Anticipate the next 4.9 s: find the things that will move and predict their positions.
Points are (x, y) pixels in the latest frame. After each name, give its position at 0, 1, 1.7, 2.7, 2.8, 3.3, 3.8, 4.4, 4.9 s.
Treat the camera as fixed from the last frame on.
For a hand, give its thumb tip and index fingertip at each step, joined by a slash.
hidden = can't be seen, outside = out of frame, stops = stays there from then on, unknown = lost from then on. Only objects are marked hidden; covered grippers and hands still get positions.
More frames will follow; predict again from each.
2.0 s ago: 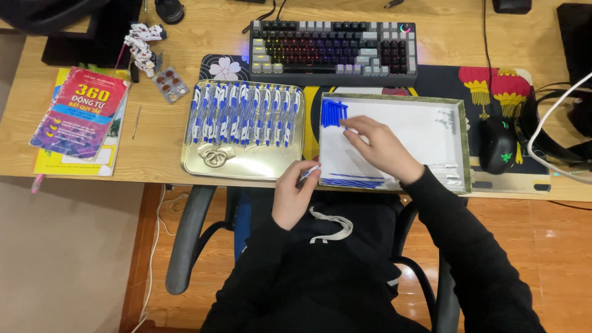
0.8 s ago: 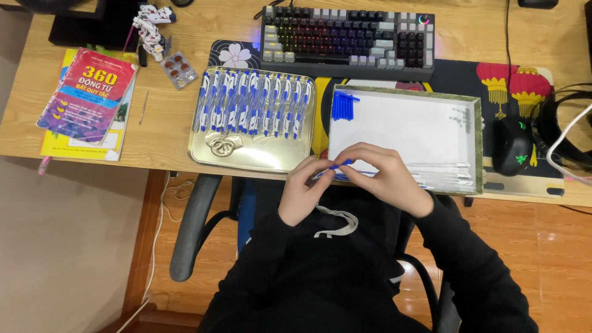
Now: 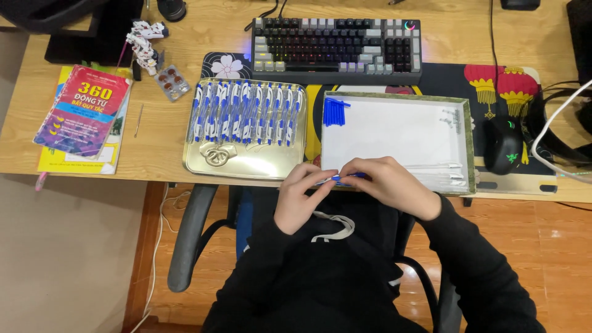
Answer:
clear pen with white clip: (322, 182) (317, 182) (294, 189) (299, 189) (302, 190) (301, 191) stops
blue pen plunger: (348, 177) (332, 177) hidden hidden hidden hidden hidden hidden hidden
left hand: (332, 181)/(337, 171) (330, 179)/(332, 173) (275, 165)/(295, 181) (273, 160)/(280, 184) (278, 162)/(281, 183) (274, 163)/(278, 184) (265, 162)/(274, 189) (264, 160)/(276, 188) (277, 166)/(277, 186)
right hand: (346, 181)/(336, 175) (339, 178)/(329, 174) (508, 122)/(505, 115) (495, 141)/(512, 124) stops

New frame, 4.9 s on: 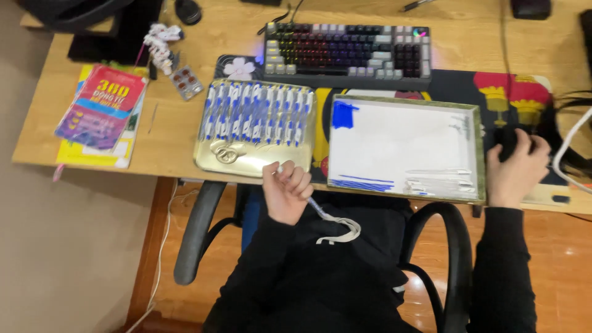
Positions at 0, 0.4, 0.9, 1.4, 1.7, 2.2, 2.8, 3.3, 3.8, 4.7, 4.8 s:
clear pen with white clip: (302, 192) (288, 183) (228, 123) (263, 100) (258, 106) (258, 108) hidden hidden hidden hidden hidden
clear pen with white clip: hidden hidden hidden hidden hidden hidden hidden (440, 174) (352, 178) (332, 182) (333, 182)
left hand: (282, 164)/(281, 184) (277, 157)/(287, 164) (229, 119)/(232, 111) (267, 96)/(264, 88) (262, 106)/(263, 96) (260, 105)/(264, 102) (297, 120)/(294, 109) (301, 157)/(311, 151) (343, 186)/(349, 176) (332, 181)/(334, 175) (331, 180)/(334, 174)

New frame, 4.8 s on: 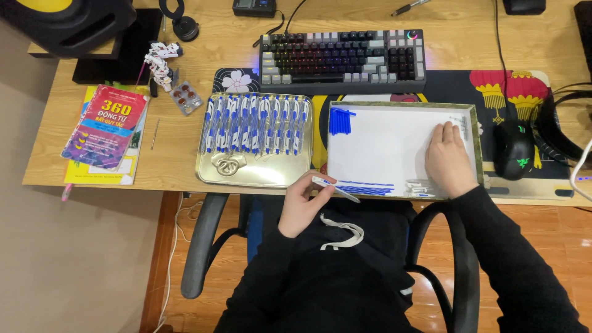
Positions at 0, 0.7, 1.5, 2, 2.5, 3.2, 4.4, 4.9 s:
clear pen with white clip: (335, 189) (338, 197) (340, 192) (331, 193) (363, 170) (292, 160) (338, 176) (329, 161)
small metal spring: hidden hidden (459, 123) (454, 122) (422, 143) (450, 132) hidden hidden
left hand: (333, 186)/(336, 180) (338, 192)/(339, 187) (338, 187)/(340, 184) (335, 186)/(337, 187) (377, 172)/(377, 171) (296, 146)/(303, 143) (348, 178)/(350, 182) (339, 165)/(341, 167)
right hand: (432, 146)/(440, 128) (445, 132)/(445, 131) (465, 118)/(461, 120) (459, 122)/(456, 119) (427, 138)/(425, 135) (455, 135)/(450, 129) (337, 177)/(329, 166) (335, 170)/(327, 162)

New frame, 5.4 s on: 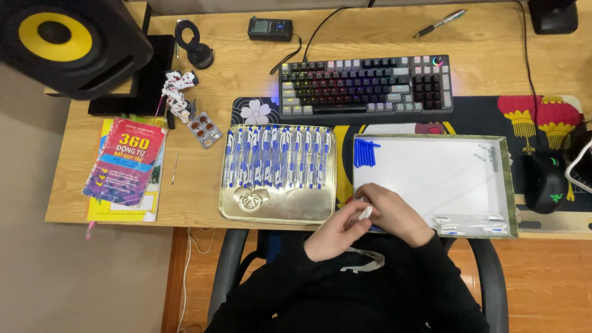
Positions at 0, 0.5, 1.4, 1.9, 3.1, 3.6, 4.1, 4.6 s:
clear pen with white clip: (364, 215) (357, 214) (340, 217) (344, 220) (340, 215) (330, 212) stops
small metal spring: hidden (383, 211) (375, 218) (383, 226) hidden hidden hidden hidden
left hand: (371, 219)/(378, 209) (373, 216)/(384, 200) (373, 220)/(377, 211) (378, 227)/(381, 220) (367, 218)/(372, 207) (362, 213)/(364, 206) (361, 217)/(364, 206) (362, 220)/(363, 213)
right hand: (361, 213)/(355, 198) (382, 228)/(384, 212) (377, 220)/(380, 216) (386, 225)/(390, 225) (376, 226)/(379, 215) (376, 230)/(378, 225) (382, 222)/(382, 216) (388, 221)/(386, 218)

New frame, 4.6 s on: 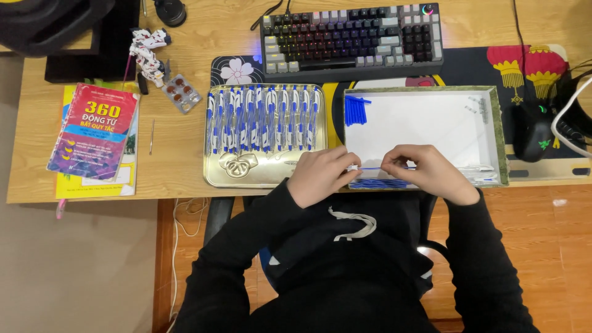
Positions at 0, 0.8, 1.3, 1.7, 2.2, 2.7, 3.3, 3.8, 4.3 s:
clear pen with white clip: (321, 166) (324, 165) (335, 162) (339, 170) (340, 173) (333, 169) (341, 165) (340, 171) (343, 173)
blue pen plunger: (359, 99) (359, 99) (359, 99) (359, 99) (359, 100) (387, 91) (365, 162) (400, 154) (389, 166)
left hand: (356, 171)/(356, 164) (364, 168)/(359, 163) (363, 165)/(366, 156) (365, 169)/(368, 159) (364, 172)/(367, 165) (358, 163)/(364, 151) (361, 164)/(362, 158) (365, 166)/(371, 156) (367, 172)/(371, 162)
right hand: (383, 169)/(380, 167) (383, 167)/(379, 166) (383, 157)/(376, 138) (398, 131)/(394, 114) (369, 109)/(371, 100) (388, 109)/(386, 113) (361, 173)/(361, 187) (388, 159)/(387, 154) (375, 168)/(378, 164)

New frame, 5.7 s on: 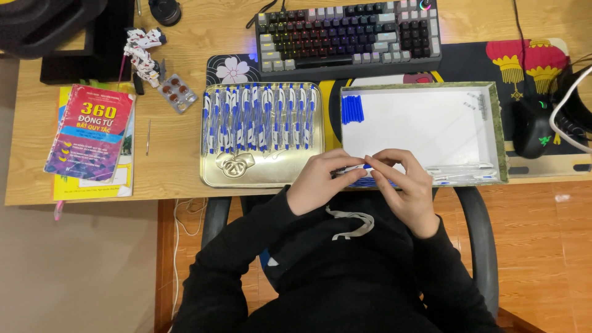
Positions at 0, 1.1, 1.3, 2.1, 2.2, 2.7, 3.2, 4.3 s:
clear pen with white clip: (342, 171) (352, 177) (351, 187) (354, 181) (355, 181) (251, 89) (268, 111) (280, 117)
blue pen plunger: (367, 166) (377, 171) (381, 186) (387, 183) (388, 184) (267, 71) hidden hidden
left hand: (364, 172)/(367, 161) (366, 179)/(372, 165) (366, 193)/(375, 181) (361, 184)/(369, 176) (363, 183)/(371, 175) (251, 101)/(249, 84) (276, 112)/(277, 98) (294, 114)/(284, 113)
right hand: (372, 168)/(365, 155) (394, 168)/(383, 154) (408, 177)/(402, 156) (394, 181)/(403, 148) (401, 184)/(412, 152) (407, 173)/(426, 143) (396, 168)/(415, 140) (395, 171)/(404, 146)

